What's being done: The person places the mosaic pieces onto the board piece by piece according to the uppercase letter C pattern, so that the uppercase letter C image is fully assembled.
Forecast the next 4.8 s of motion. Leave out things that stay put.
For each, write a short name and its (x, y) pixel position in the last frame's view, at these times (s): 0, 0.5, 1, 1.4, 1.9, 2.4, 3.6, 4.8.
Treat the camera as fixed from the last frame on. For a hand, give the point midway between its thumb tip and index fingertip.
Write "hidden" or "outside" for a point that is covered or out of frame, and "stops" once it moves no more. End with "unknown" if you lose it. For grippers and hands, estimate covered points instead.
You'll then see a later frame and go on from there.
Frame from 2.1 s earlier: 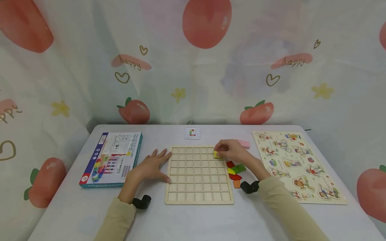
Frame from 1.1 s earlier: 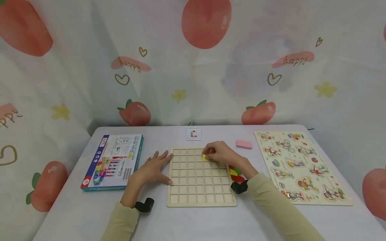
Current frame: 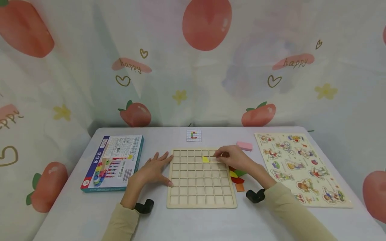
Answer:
red square mosaic piece: (232, 168) (232, 168) (232, 167) (233, 167) (230, 162) (218, 158) (200, 159) (199, 159)
right hand: (222, 158) (236, 163) (238, 166) (239, 166) (236, 159) (225, 156) (206, 157) (222, 160)

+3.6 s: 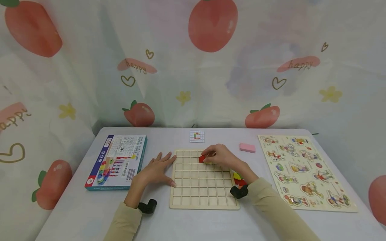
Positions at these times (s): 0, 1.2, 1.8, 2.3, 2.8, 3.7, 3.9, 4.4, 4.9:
yellow quarter-circle mosaic piece: (236, 176) (236, 176) (236, 176) (235, 174) (230, 170) (212, 160) (208, 159) (199, 158) (195, 159)
right hand: (209, 158) (225, 161) (241, 171) (242, 174) (236, 170) (217, 160) (215, 159) (206, 156) (200, 157)

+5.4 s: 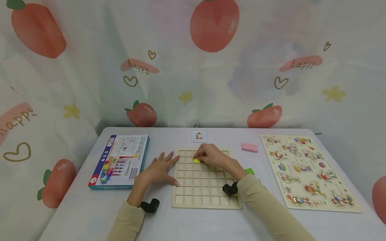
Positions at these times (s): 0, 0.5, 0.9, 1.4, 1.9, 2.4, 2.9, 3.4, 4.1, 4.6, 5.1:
green square mosaic piece: (244, 177) (244, 177) (244, 177) (244, 177) (244, 177) (243, 173) (235, 164) (222, 160) (205, 155) (202, 159) (198, 165)
right hand: (202, 158) (213, 158) (224, 161) (241, 167) (250, 174) (248, 172) (240, 162) (229, 158) (213, 155) (211, 158) (206, 164)

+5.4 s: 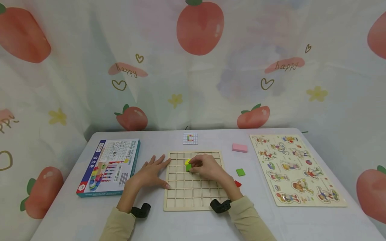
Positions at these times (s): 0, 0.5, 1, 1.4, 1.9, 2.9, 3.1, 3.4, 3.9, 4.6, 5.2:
green square mosaic piece: (241, 172) (241, 172) (241, 172) (241, 172) (241, 172) (241, 172) (241, 172) (240, 172) (239, 170) (231, 166) (217, 163)
right hand: (196, 167) (196, 168) (206, 161) (222, 155) (236, 158) (246, 170) (245, 172) (245, 172) (243, 170) (236, 161) (225, 161)

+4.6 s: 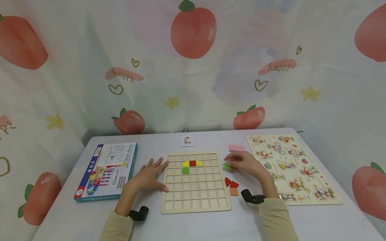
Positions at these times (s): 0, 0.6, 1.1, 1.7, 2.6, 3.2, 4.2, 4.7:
green square mosaic piece: (228, 166) (214, 164) (200, 169) (190, 176) (186, 177) stops
right hand: (233, 162) (222, 162) (208, 167) (198, 175) (195, 176) (214, 173) (233, 180) (232, 179)

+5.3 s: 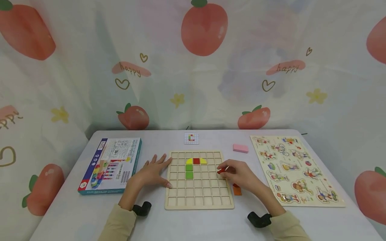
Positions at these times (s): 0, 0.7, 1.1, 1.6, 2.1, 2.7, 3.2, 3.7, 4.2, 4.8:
red quarter-circle mosaic piece: (221, 171) (204, 174) (194, 180) (189, 182) stops
right hand: (226, 172) (209, 174) (200, 179) (195, 180) (195, 182) (202, 179) (221, 180) (236, 185) (242, 189) (241, 193)

